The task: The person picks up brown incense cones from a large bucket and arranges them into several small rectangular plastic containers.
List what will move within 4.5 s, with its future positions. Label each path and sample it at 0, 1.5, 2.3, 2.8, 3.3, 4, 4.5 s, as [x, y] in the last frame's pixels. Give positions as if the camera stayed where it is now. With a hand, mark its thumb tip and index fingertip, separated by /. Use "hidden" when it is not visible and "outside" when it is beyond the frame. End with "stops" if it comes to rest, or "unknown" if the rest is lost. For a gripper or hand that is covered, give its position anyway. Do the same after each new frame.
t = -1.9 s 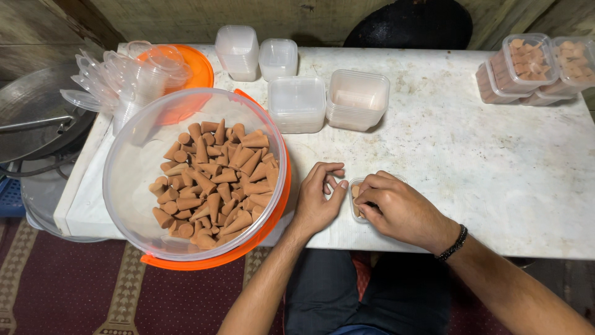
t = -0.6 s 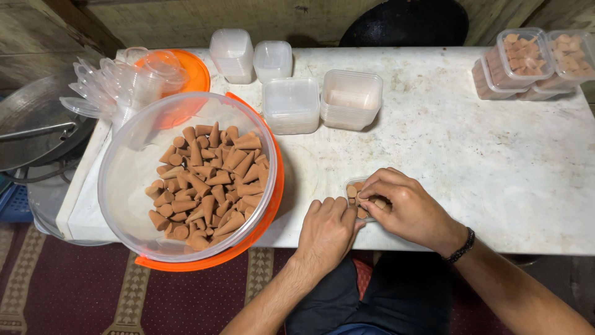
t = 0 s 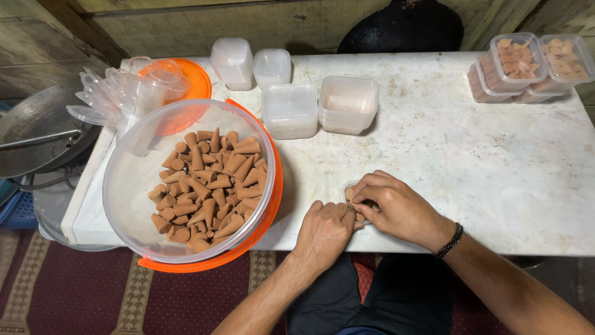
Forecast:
left hand: [361, 228]/[349, 222] [360, 227]/[351, 230] [362, 230]/[342, 188] [358, 210]/[345, 184] [321, 190]/[309, 171] [284, 132]/[269, 134] [275, 109]/[250, 121]
right hand: [361, 213]/[356, 211] [362, 221]/[359, 221] [370, 215]/[365, 212] [386, 211]/[379, 215] [388, 206]/[380, 210] [314, 138]/[316, 137] [302, 129]/[306, 128]

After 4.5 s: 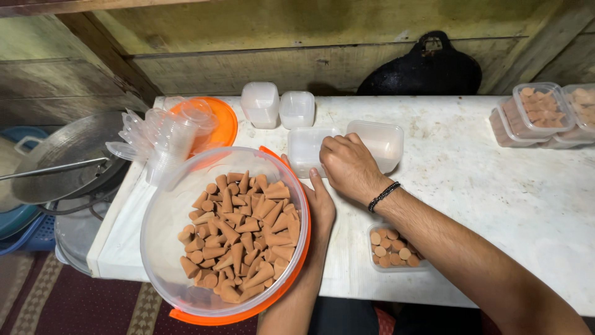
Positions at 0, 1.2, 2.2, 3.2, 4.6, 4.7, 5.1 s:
clear rectangular plastic lid: [311, 146] [310, 149] [405, 237] [411, 249] [415, 248] stops
left hand: [305, 155]/[278, 163] [309, 153]/[277, 163] [358, 204]/[350, 183] [380, 244]/[380, 227] [391, 247]/[391, 229] [394, 250]/[391, 227] [401, 259]/[390, 225]
right hand: [326, 170]/[330, 170] [326, 167]/[331, 171] [425, 223]/[419, 217] [402, 278]/[413, 231] stops

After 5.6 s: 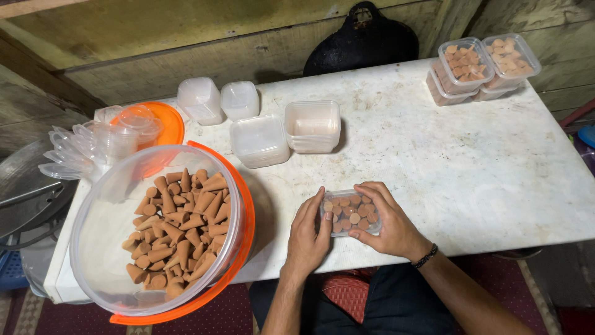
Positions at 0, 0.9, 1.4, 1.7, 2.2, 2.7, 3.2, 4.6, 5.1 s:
left hand: [327, 218]/[323, 192] [321, 211]/[327, 190] [321, 211]/[330, 192] [321, 204]/[329, 189] [338, 213]/[323, 189] [337, 213]/[322, 188] [333, 214]/[321, 186] [340, 223]/[319, 185] [329, 205]/[325, 182]
right hand: [349, 238]/[355, 195] [377, 204]/[361, 190] [378, 203]/[361, 192] [378, 202]/[363, 192] [376, 204]/[364, 191] [368, 215]/[363, 197] [370, 208]/[363, 198] [364, 198]/[353, 180] [364, 199]/[353, 181]

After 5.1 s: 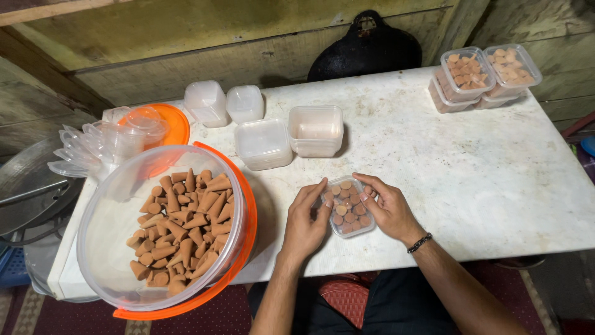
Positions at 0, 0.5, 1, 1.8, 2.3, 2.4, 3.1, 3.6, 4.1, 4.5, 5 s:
small clear plastic container of incense cones: [349, 208] [349, 209] [350, 208] [348, 208] [352, 208] [359, 208] [471, 160] [485, 131] [493, 130] [525, 128] [531, 123]
clear rectangular plastic lid: [349, 207] [349, 208] [350, 207] [348, 206] [352, 206] [359, 206] [471, 158] [486, 130] [493, 128] [526, 126] [532, 121]
left hand: [330, 207]/[327, 184] [328, 198]/[346, 183] [339, 204]/[332, 194] [347, 232]/[324, 190] [349, 236]/[326, 193] [357, 236]/[334, 191] [479, 180]/[446, 145] [486, 144]/[461, 117] [498, 142]/[468, 116] [531, 140]/[499, 116] [535, 137]/[502, 114]
right hand: [365, 202]/[355, 184] [363, 202]/[354, 185] [371, 207]/[354, 184] [372, 219]/[363, 189] [376, 220]/[369, 191] [383, 220]/[376, 194] [489, 193]/[491, 169] [503, 161]/[505, 139] [510, 158]/[512, 135] [545, 157]/[548, 133] [551, 152]/[553, 128]

